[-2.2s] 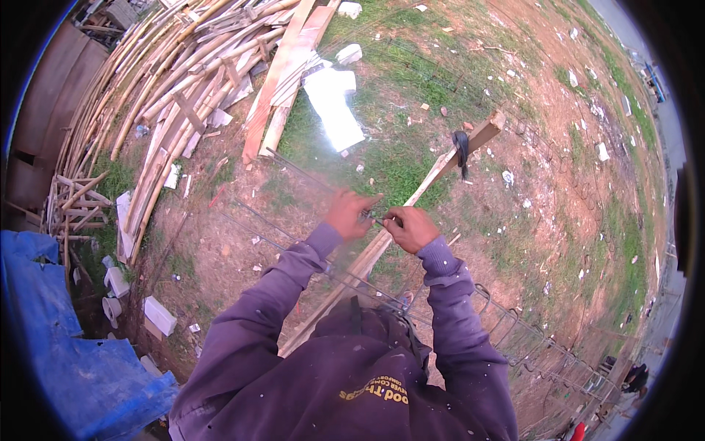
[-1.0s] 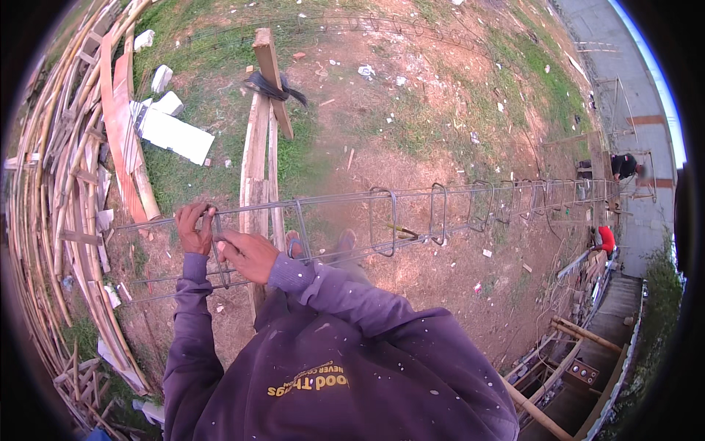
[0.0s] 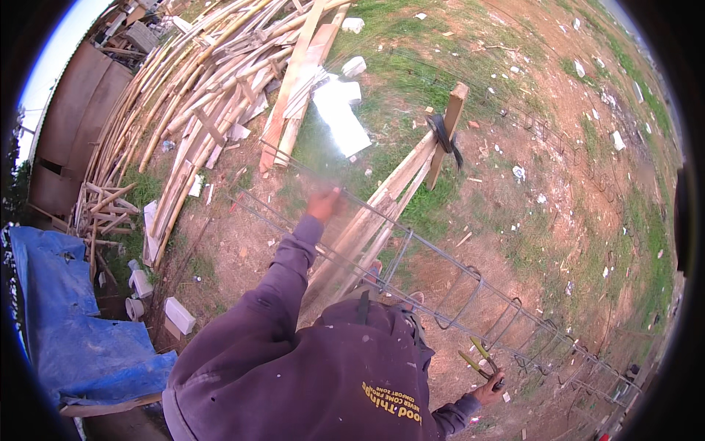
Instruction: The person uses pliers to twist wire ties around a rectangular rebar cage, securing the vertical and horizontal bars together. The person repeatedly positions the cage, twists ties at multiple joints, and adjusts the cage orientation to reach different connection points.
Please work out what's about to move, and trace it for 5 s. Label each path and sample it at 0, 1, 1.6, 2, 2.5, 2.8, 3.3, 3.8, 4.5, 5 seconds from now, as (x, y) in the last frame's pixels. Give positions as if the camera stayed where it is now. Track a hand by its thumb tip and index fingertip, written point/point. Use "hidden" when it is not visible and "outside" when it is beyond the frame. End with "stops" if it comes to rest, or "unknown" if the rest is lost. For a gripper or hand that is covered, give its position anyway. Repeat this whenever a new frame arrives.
pliers with yellow-green handles: (481, 362) (379, 180) (365, 168) (362, 172) (371, 187) (373, 181) (364, 175) (363, 169) (370, 177) (360, 167)
left hand: (337, 189)/(341, 193) (358, 194)/(362, 202) stops
right hand: (504, 371)/(501, 372) (416, 189)/(399, 182) (402, 166)/(386, 170) (390, 172)/(392, 178) (398, 210)/(405, 200) (406, 192)/(401, 178) (389, 185)/(407, 182) (397, 165)/(397, 152) (396, 189)/(416, 179) (401, 160)/(372, 142)

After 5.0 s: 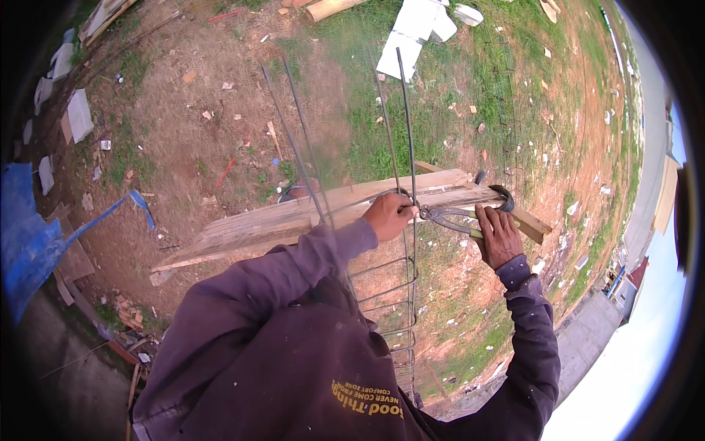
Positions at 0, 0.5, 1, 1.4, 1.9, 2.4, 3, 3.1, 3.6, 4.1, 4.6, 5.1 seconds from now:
pliers with yellow-green handles: (456, 220) (451, 242) (449, 227) (447, 247) (450, 235) (443, 236) (442, 228) (444, 227) (449, 245) (454, 240) (450, 244) (444, 247)
left hand: (416, 210)/(407, 214) (416, 212)/(408, 217) (416, 209)/(407, 214) (415, 208)/(406, 214) (420, 241)/(404, 248) (430, 247)/(423, 257) (438, 247)/(430, 253) (437, 248)/(430, 254) (433, 215)/(440, 249) (446, 213)/(453, 222) (447, 208)/(453, 230) (438, 250)/(431, 255)
right hand: (475, 235)/(480, 201) (453, 260)/(463, 262) (456, 248)/(466, 241) (445, 267)/(451, 270) (453, 262)/(451, 239) (449, 261)/(446, 232) (455, 245)/(455, 229) (456, 242)/(456, 227) (449, 273)/(457, 272) (471, 261)/(481, 250) (459, 267)/(472, 254) (443, 276)/(448, 285)

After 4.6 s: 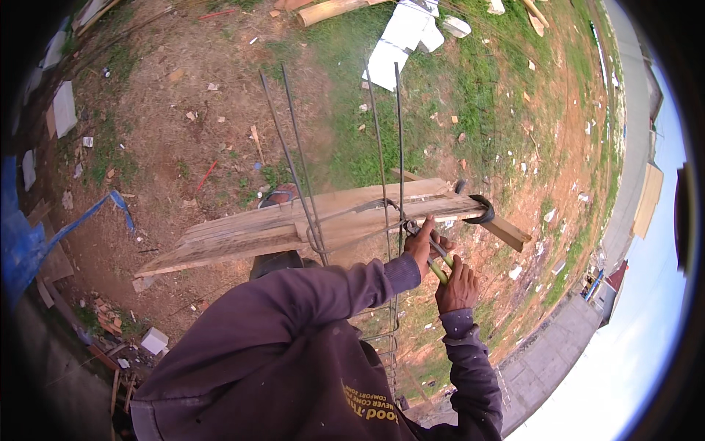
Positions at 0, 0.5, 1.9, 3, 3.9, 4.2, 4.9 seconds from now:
pliers with yellow-green handles: (434, 252) (427, 254) (420, 258) (385, 342) (376, 345) stops
left hand: (431, 217)/(437, 238) (423, 258)/(414, 262) (421, 259)/(410, 270) (366, 349)/(355, 347) (345, 352)/(341, 343) (349, 335)/(346, 326) (298, 240)/(302, 226)
right hand: (442, 274)/(455, 262) (427, 283)/(432, 291) (422, 289)/(411, 277) (369, 340)/(375, 340) (339, 361)/(334, 352) (350, 341)/(344, 336) (290, 269)/(279, 268)

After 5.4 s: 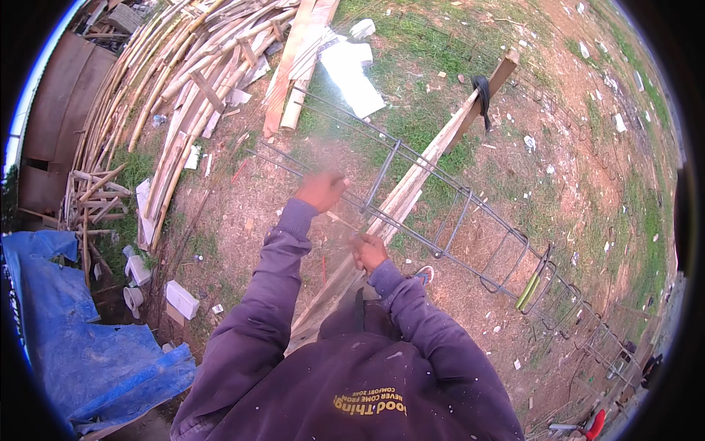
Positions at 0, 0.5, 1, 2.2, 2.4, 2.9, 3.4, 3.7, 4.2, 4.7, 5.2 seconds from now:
small pale wooden stick: (343, 222) (345, 225) (339, 229) (334, 235) (336, 231) hidden hidden hidden hidden hidden hidden
left hand: (346, 183)/(342, 177) (337, 182)/(337, 173) (357, 195)/(354, 184) (359, 210)/(359, 205) (361, 202)/(362, 197) (370, 208)/(361, 202) (369, 206)/(360, 201) (370, 205)/(361, 200) (363, 210)/(364, 203) (361, 218)/(368, 203) (356, 216)/(360, 208)
right hand: (350, 234)/(345, 242) (348, 235)/(346, 240) (348, 223)/(343, 227) (357, 223)/(352, 226) (361, 216)/(356, 218) (381, 209)/(386, 207) (366, 225)/(373, 218) (363, 235)/(372, 218) (367, 224)/(368, 221) (381, 205)/(385, 200) (347, 224)/(350, 231)

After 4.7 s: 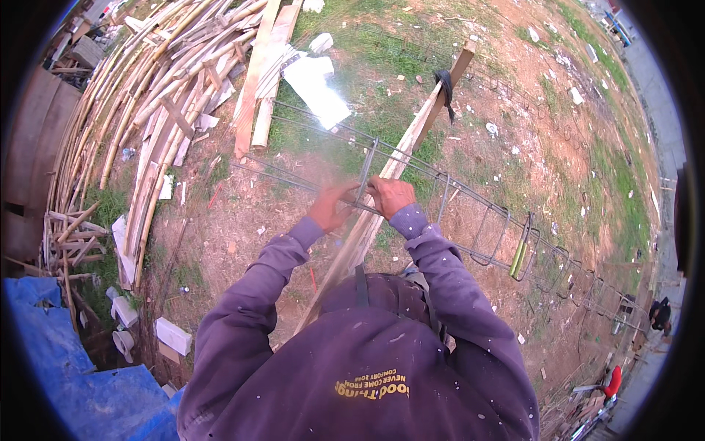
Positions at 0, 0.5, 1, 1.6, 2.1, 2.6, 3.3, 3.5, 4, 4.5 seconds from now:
pliers with yellow-green handles: (521, 247) (521, 247) (524, 243) (491, 226) (419, 206) (409, 207) (413, 224) (413, 222) (421, 206) (413, 184)
left hand: (354, 210)/(358, 195) (348, 209)/(351, 201) (350, 210)/(348, 206) (351, 208)/(344, 204) (367, 208)/(366, 205) (367, 207)/(370, 199) (371, 204)/(376, 198) (371, 203)/(376, 199) (370, 204)/(374, 202) (370, 209)/(372, 205)
right hand: (372, 193)/(374, 189) (341, 219)/(344, 226) (506, 229)/(521, 225) (496, 250)/(493, 234) (452, 218)/(412, 195) (435, 236)/(405, 203) (427, 253)/(410, 212) (428, 249)/(411, 210) (436, 216)/(434, 202) (422, 173)/(421, 161)

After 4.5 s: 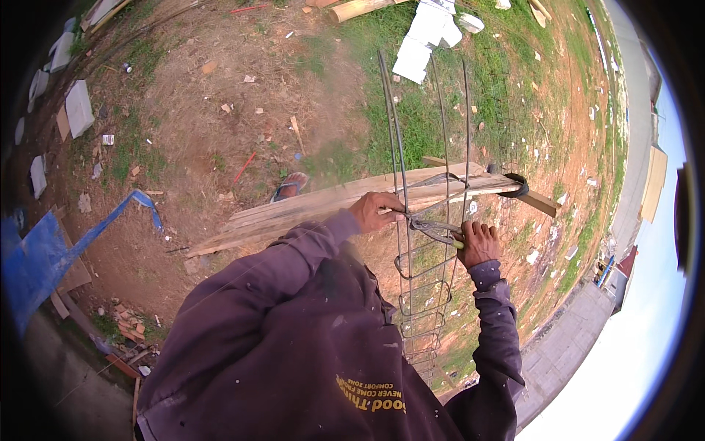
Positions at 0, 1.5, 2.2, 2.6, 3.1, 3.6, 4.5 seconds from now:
pliers with yellow-green handles: (438, 232) (419, 271) (442, 248) (419, 260) (427, 263) (408, 267) (428, 283)
left hand: (401, 218)/(403, 214) (415, 271)/(425, 266) (448, 257)/(452, 250) (427, 271)/(433, 268) (434, 271)/(434, 266) (412, 276)/(418, 276) (408, 290)/(427, 257)
right hand: (458, 240)/(466, 235) (416, 298)/(413, 299) (447, 283)/(453, 273) (409, 296)/(416, 296) (421, 299)/(431, 301) (394, 306)/(394, 309) (408, 323)/(407, 306)

